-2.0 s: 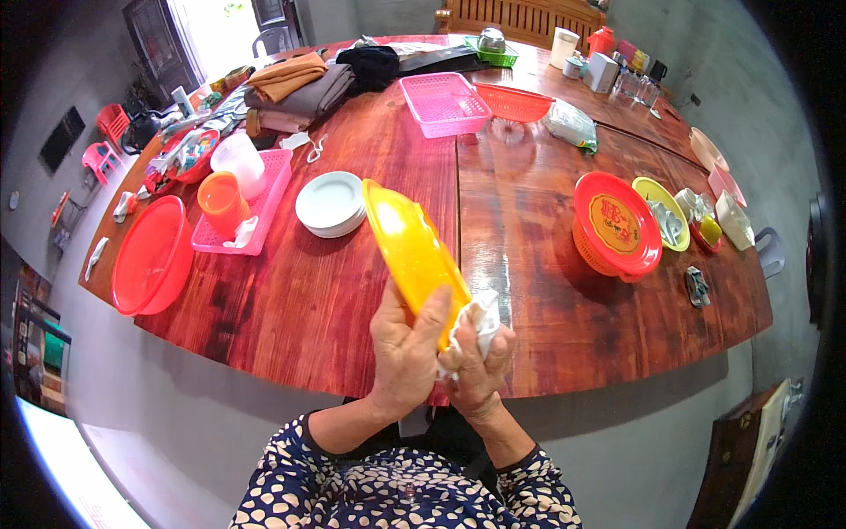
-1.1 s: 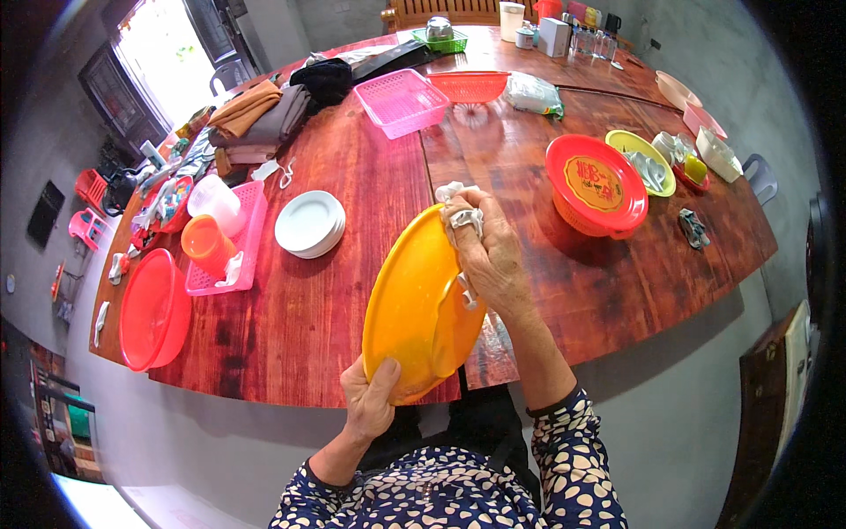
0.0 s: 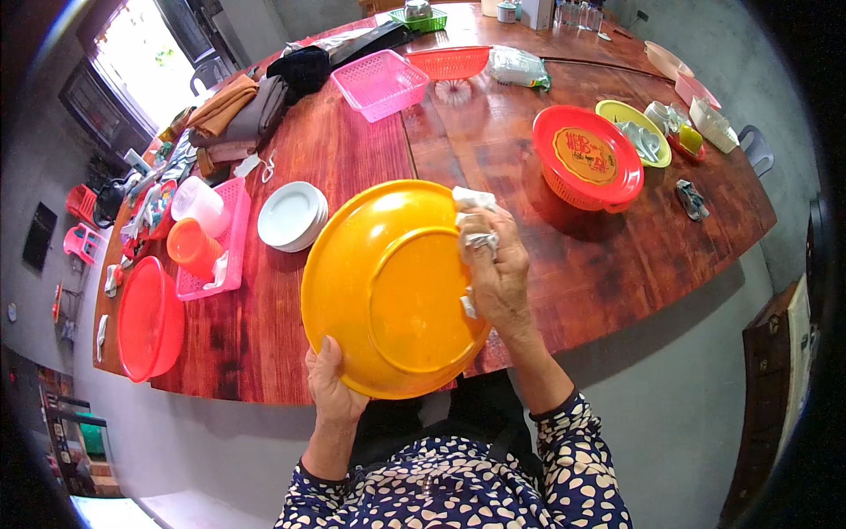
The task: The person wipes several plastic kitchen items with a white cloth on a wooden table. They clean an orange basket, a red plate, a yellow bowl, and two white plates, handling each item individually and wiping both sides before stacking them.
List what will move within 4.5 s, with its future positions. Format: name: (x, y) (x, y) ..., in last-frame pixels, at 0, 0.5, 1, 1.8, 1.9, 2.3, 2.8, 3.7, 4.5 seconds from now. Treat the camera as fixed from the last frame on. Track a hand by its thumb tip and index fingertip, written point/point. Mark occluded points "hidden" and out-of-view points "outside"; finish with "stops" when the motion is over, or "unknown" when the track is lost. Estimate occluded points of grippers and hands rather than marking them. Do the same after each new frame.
yellow plastic bowl: (399, 288) (413, 277) (398, 285) (403, 284) (400, 282) (422, 283) (410, 306) (408, 298) (410, 299)
white cloth: (477, 229) (354, 303) (498, 267) (432, 316) (427, 292) (374, 312) (391, 243) (358, 290) (477, 236)
left hand: (322, 341)/(338, 310) (341, 337)/(358, 311) (304, 324)/(331, 291) (332, 308)/(355, 283) (333, 314)/(356, 286) (346, 320)/(381, 296) (347, 326)/(399, 290) (327, 323)/(374, 291) (329, 334)/(360, 305)
right hand: (466, 238)/(469, 214) (378, 334)/(364, 306) (494, 265)/(484, 242) (443, 339)/(429, 306) (438, 322)/(422, 282) (398, 336)/(374, 303) (403, 257)/(390, 224) (371, 309)/(355, 274) (476, 217)/(470, 194)

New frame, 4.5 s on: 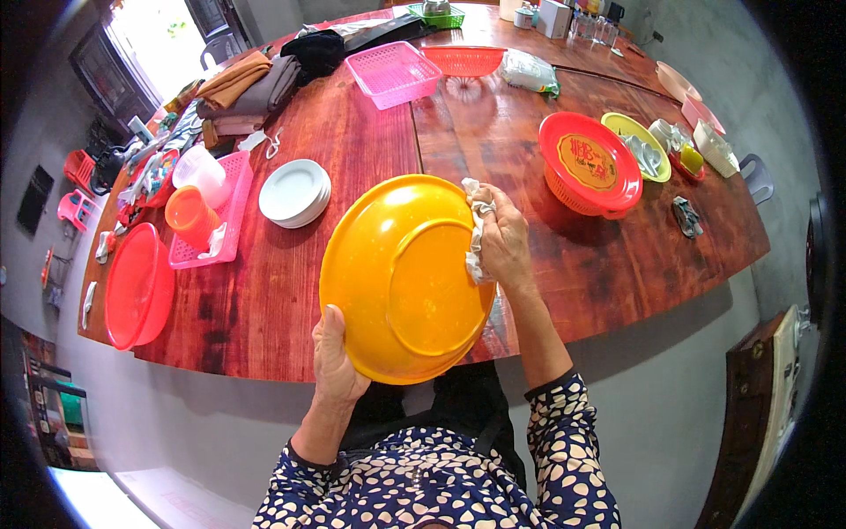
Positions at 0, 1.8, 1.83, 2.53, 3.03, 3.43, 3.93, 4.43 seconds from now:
yellow plastic bowl: (408, 279) (387, 266) (386, 268) (439, 279) (592, 159) stops
white cloth: (477, 225) (414, 332) (425, 327) (526, 306) (585, 236) (581, 218) (575, 220) (583, 235)
left hand: (326, 307)/(358, 281) (293, 281)/(327, 253) (292, 281)/(326, 253) (321, 250)/(365, 230) (382, 286)/(408, 285) (389, 302)/(402, 304) (402, 299)/(412, 301) (429, 296)/(436, 298)
right hand: (478, 207)/(474, 184) (411, 362)/(400, 351) (419, 355)/(412, 344) (511, 301)/(522, 290) (604, 206)/(590, 208) (591, 192)/(587, 194) (593, 196)/(583, 196) (599, 206)/(587, 211)

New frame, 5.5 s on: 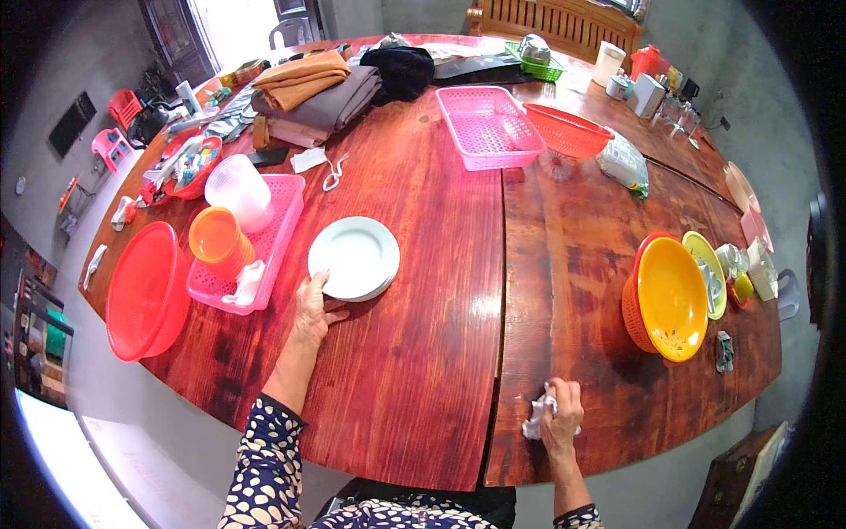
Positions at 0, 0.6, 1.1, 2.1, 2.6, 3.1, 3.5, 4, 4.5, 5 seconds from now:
white cloth: (539, 414) (406, 262) (439, 345) (452, 407) (452, 400) (453, 397) (457, 396) (505, 410) (480, 413) (468, 401)
plain white plate: (353, 257) (351, 257) (386, 332) (405, 387) (407, 385) (404, 382) (406, 380) (411, 370) (465, 403) (489, 411)
stack of white plates: (354, 264) (353, 265) (385, 336) (407, 392) stops
left hand: (327, 268)/(326, 270) (338, 264)/(338, 262) (366, 339)/(360, 322) (383, 389)/(372, 369) (372, 381)/(351, 383) (373, 378)/(349, 377) (373, 374)/(353, 378) (369, 367)/(373, 358) (418, 394)/(431, 380) (435, 404)/(456, 390)
right hand: (548, 389)/(550, 380) (383, 234)/(385, 243) (421, 315)/(423, 322) (444, 379)/(452, 378) (453, 382)/(460, 372) (453, 382)/(459, 374) (454, 378)/(460, 369) (531, 380)/(524, 372) (487, 418)/(498, 385) (466, 436)/(465, 410)

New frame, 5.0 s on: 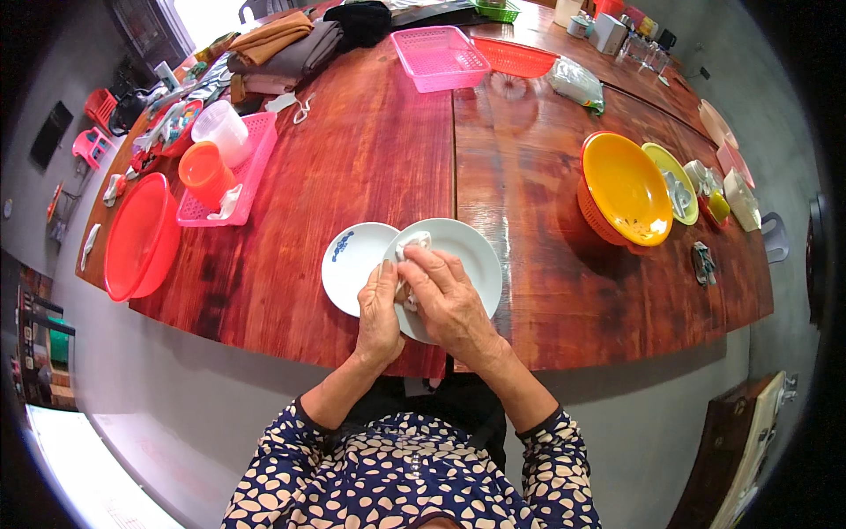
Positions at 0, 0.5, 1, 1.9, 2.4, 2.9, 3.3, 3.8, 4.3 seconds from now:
white cloth: (412, 254) (472, 257) (453, 274) (497, 239) (505, 238) (513, 239) (462, 278) (492, 228) (444, 217)
plain white plate: (443, 279) (451, 273) (476, 268) (506, 278) (517, 268) (511, 268) (475, 256) (480, 280) (444, 269)
left hand: (385, 265)/(407, 256) (400, 258)/(419, 249) (420, 248)/(441, 244) (472, 245)/(483, 245) (490, 242)/(491, 240) (491, 248)/(493, 243) (438, 238)/(450, 239) (436, 252)/(458, 252) (391, 245)/(416, 243)
right hand: (417, 295)/(410, 261) (467, 278)/(479, 249) (459, 305)/(456, 274) (498, 267)/(503, 240) (507, 269)/(513, 237) (512, 266)/(522, 240) (473, 304)/(472, 274) (497, 260)/(512, 226) (441, 249)/(448, 217)

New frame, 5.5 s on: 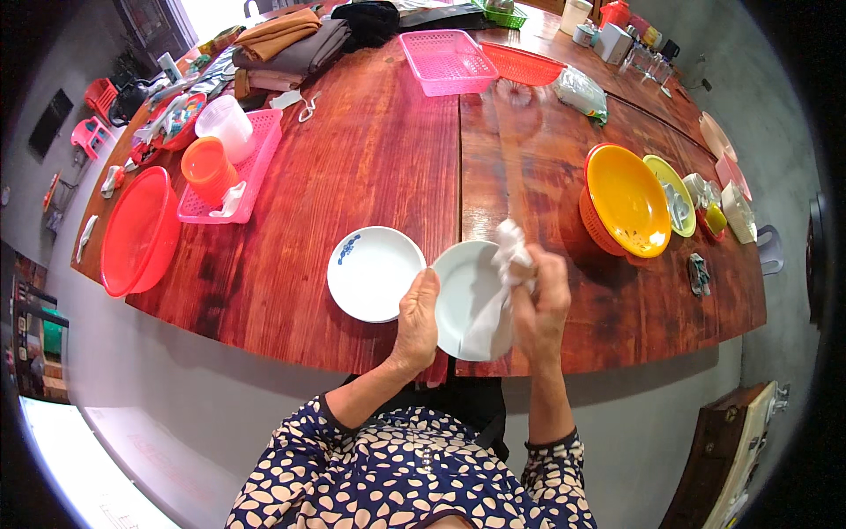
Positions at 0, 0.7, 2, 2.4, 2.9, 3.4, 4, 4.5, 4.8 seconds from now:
white cloth: (508, 271) (453, 342) (497, 270) (460, 277) (486, 262) (507, 307) (563, 268) (556, 251) (464, 293)
plain white plate: (476, 300) (469, 300) (469, 286) (486, 295) (482, 280) (450, 245) (498, 302) (520, 307) (501, 279)
left hand: (428, 273)/(449, 270) (413, 272)/(442, 275) (420, 255)/(444, 257) (426, 266)/(451, 268) (434, 262)/(457, 260) (407, 234)/(415, 227) (478, 294)/(488, 289) (507, 334)/(518, 292) (468, 333)/(465, 290)
right hand: (512, 288)/(512, 253) (479, 347)/(467, 328) (488, 295)/(505, 265) (453, 302)/(459, 269) (480, 287)/(486, 257) (507, 317)/(513, 297) (563, 276)/(576, 253) (560, 243)/(562, 243) (456, 303)/(488, 264)

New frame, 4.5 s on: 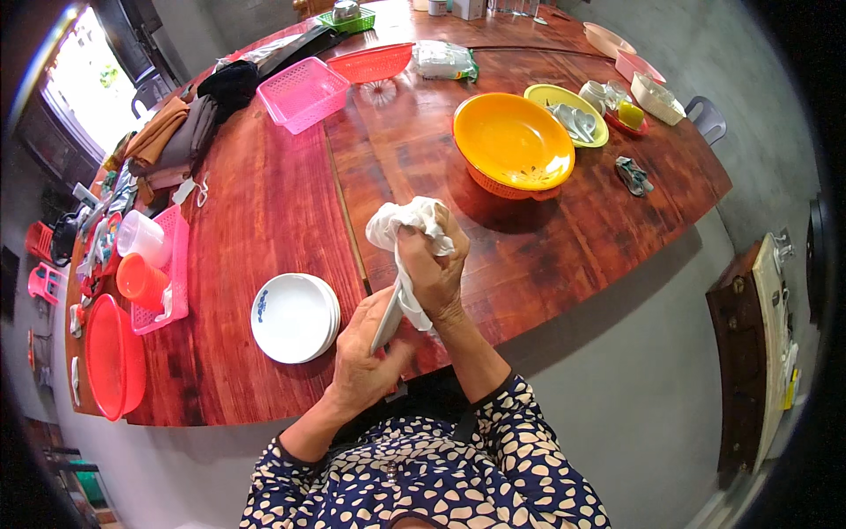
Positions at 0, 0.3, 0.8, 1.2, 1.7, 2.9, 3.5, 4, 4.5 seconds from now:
white cloth: (404, 235) (325, 315) (413, 244) (334, 306) (425, 286) (329, 297) (375, 279) (332, 287) (364, 291)
plain white plate: (397, 303) (389, 279) (378, 306) (392, 297) (364, 300) (377, 310) (366, 314) (359, 313) (356, 301)
left hand: (404, 331)/(394, 289) (384, 341)/(357, 305) (391, 331)/(382, 309) (384, 335)/(376, 314) (357, 314)/(353, 292) (295, 305)/(343, 284) (303, 310)/(350, 292) (295, 309)/(338, 287) (295, 302)/(334, 283)
right hand: (404, 227)/(408, 225) (324, 326)/(334, 281) (412, 229)/(413, 219) (338, 316)/(334, 277) (420, 291)/(428, 259) (345, 311)/(330, 288) (389, 289)/(372, 258) (349, 305)/(337, 278) (366, 306)/(367, 271)

